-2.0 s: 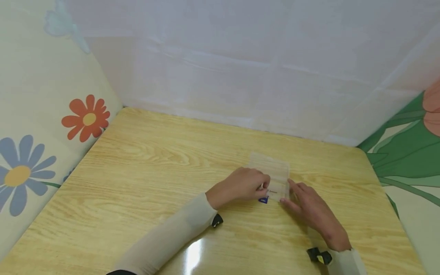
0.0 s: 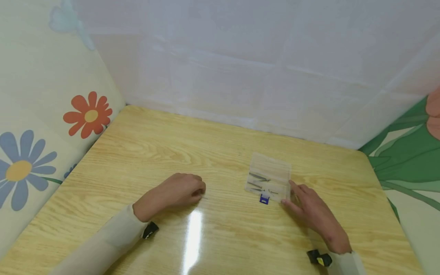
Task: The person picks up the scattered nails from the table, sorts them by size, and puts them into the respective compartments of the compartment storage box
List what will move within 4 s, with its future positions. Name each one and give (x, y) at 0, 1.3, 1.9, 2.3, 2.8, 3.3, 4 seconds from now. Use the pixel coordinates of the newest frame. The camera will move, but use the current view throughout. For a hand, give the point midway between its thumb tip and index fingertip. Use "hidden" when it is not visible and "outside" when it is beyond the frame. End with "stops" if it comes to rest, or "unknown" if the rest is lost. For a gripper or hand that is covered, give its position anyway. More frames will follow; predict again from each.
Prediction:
small thin metal nail: hidden hidden (205, 196) (210, 195) (222, 193) (237, 191) (259, 194)
left hand: (191, 195) (189, 195) (190, 196) (195, 195) (208, 192) (222, 191) (245, 194)

